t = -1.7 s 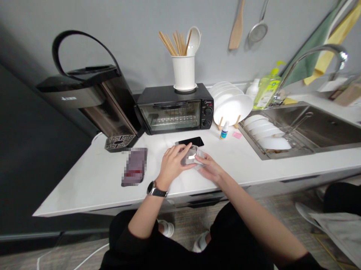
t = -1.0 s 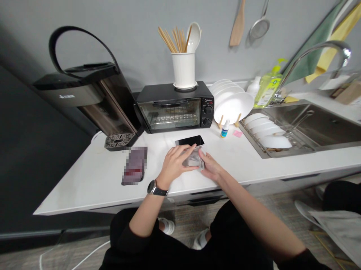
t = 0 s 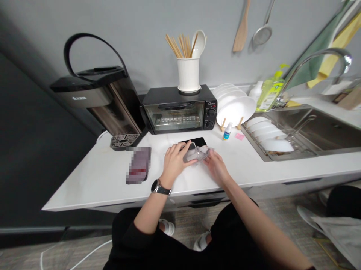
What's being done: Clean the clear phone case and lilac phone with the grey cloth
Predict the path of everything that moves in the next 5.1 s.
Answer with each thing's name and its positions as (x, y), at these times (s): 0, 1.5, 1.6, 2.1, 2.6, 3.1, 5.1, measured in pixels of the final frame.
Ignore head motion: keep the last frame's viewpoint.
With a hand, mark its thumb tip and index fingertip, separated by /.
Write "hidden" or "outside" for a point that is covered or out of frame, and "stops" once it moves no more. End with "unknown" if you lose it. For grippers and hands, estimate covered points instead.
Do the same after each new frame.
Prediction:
grey cloth: (200, 154) (200, 159) (200, 156) (201, 158) (204, 158) (209, 162) (198, 158)
left hand: (196, 159)/(191, 141) (201, 169)/(203, 148) (199, 166)/(199, 144) (199, 165)/(198, 144) (193, 162)/(205, 151) (191, 167)/(195, 157) unknown
right hand: (208, 150)/(203, 149) (202, 154)/(200, 154) (203, 159)/(199, 154) (202, 161)/(199, 156) (199, 162)/(199, 158) (216, 164)/(210, 159) (202, 171)/(190, 158)

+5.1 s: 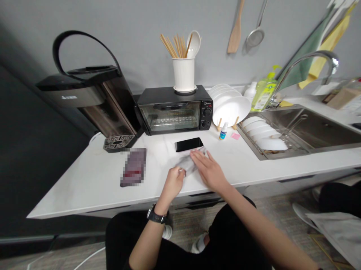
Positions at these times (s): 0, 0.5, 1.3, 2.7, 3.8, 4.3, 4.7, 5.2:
clear phone case: hidden (190, 167) (195, 171) (199, 177) (191, 170) (194, 164) (200, 170) (199, 164)
grey cloth: (195, 159) (198, 167) (199, 170) (198, 175) (189, 167) (191, 162) (195, 164) (196, 158)
right hand: (199, 173)/(186, 159) (198, 161)/(195, 161) (194, 167)/(201, 171) (190, 167)/(198, 170) (188, 168)/(202, 166) (194, 168)/(204, 167) (194, 166)/(206, 166) (193, 165)/(202, 166)

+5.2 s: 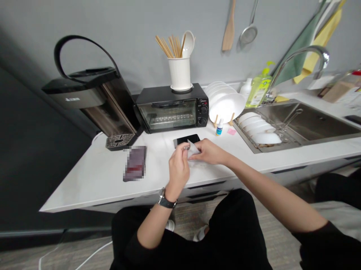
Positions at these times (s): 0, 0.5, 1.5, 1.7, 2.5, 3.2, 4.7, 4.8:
clear phone case: (195, 157) (186, 156) (194, 166) (194, 161) stops
grey cloth: (192, 152) (196, 156) (216, 164) (223, 148) (192, 163) (203, 158) stops
left hand: (176, 149)/(180, 143) (173, 151)/(176, 145) (179, 169)/(181, 167) (188, 176)/(184, 167) (185, 173)/(181, 156) (186, 173)/(183, 155) (187, 172)/(184, 157) (188, 172)/(185, 158)
right hand: (190, 159)/(199, 160) (192, 161)/(197, 161) (223, 164)/(208, 158) (223, 153)/(215, 141) (184, 185)/(187, 158) (189, 173)/(195, 153) (196, 172)/(195, 155) (200, 173)/(197, 157)

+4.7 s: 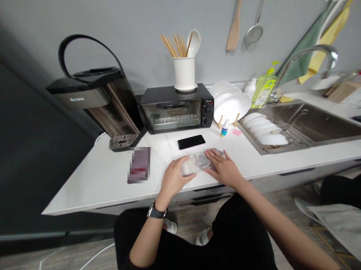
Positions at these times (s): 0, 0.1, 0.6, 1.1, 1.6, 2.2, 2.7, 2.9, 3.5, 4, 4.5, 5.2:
grey cloth: (208, 159) (207, 160) (199, 159) (193, 169) (190, 168) (196, 165) (193, 166) (213, 164) (215, 166) (208, 164) (198, 166) (214, 163)
left hand: (192, 174)/(189, 157) (193, 174)/(191, 159) (186, 163)/(189, 166) (188, 175)/(192, 155) (194, 176)/(189, 152) (193, 175)/(189, 152) (192, 175)/(190, 153) (195, 176)/(190, 152) (196, 177)/(191, 153) (196, 177)/(191, 154) (196, 177)/(190, 154) (197, 175)/(192, 159)
right hand: (201, 173)/(200, 156) (206, 174)/(202, 158) (211, 157)/(198, 153) (191, 183)/(189, 166) (189, 187)/(187, 168) (198, 178)/(193, 165) (194, 181)/(187, 170) (213, 178)/(205, 167) (217, 179)/(208, 170) (212, 176)/(202, 169) (202, 178)/(191, 168) (218, 168)/(210, 165)

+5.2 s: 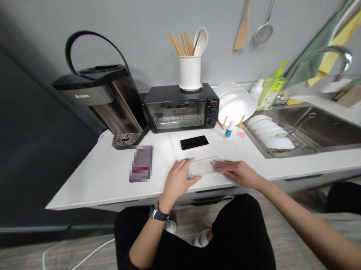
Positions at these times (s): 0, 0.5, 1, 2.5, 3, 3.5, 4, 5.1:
clear phone case: (202, 167) (205, 161) (202, 164) (202, 164) (205, 162) (204, 163) (197, 162) (203, 166)
grey cloth: (218, 165) (224, 154) (204, 161) (215, 162) (195, 165) (221, 160) (217, 158) (197, 172)
left hand: (200, 176)/(195, 160) (196, 168)/(192, 157) (196, 176)/(191, 153) (197, 174)/(192, 154) (194, 173)/(192, 154) (192, 166)/(194, 165) (188, 165)/(186, 154) (194, 173)/(194, 155)
right hand: (222, 170)/(214, 167) (230, 154)/(224, 151) (199, 176)/(197, 160) (200, 180)/(204, 159) (190, 188)/(194, 163) (223, 163)/(217, 157) (216, 150)/(219, 151) (189, 188)/(194, 167)

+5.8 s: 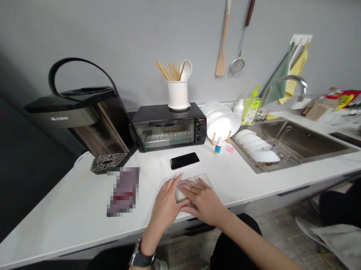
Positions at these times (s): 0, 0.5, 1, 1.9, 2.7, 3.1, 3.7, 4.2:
clear phone case: (193, 187) (193, 181) (194, 186) (194, 187) (193, 186) (193, 187) (202, 173) (198, 164)
grey cloth: (188, 187) (188, 183) (196, 183) (186, 191) (196, 184) (182, 192) (215, 162) (210, 168)
lilac phone with black screen: (184, 160) (184, 160) (184, 160) (184, 160) (184, 160) (184, 160) (188, 158) (177, 167)
left hand: (186, 196)/(183, 174) (189, 196)/(184, 173) (191, 196)/(184, 172) (191, 197)/(185, 172) (189, 196)/(183, 170) (187, 196)/(184, 171) (187, 163)/(184, 153) (176, 174)/(173, 163)
right hand: (180, 211)/(180, 188) (185, 201)/(184, 188) (192, 198)/(189, 187) (188, 222)/(181, 193) (196, 213)/(190, 187) (180, 224)/(177, 192) (221, 165)/(216, 164) (210, 171)/(204, 166)

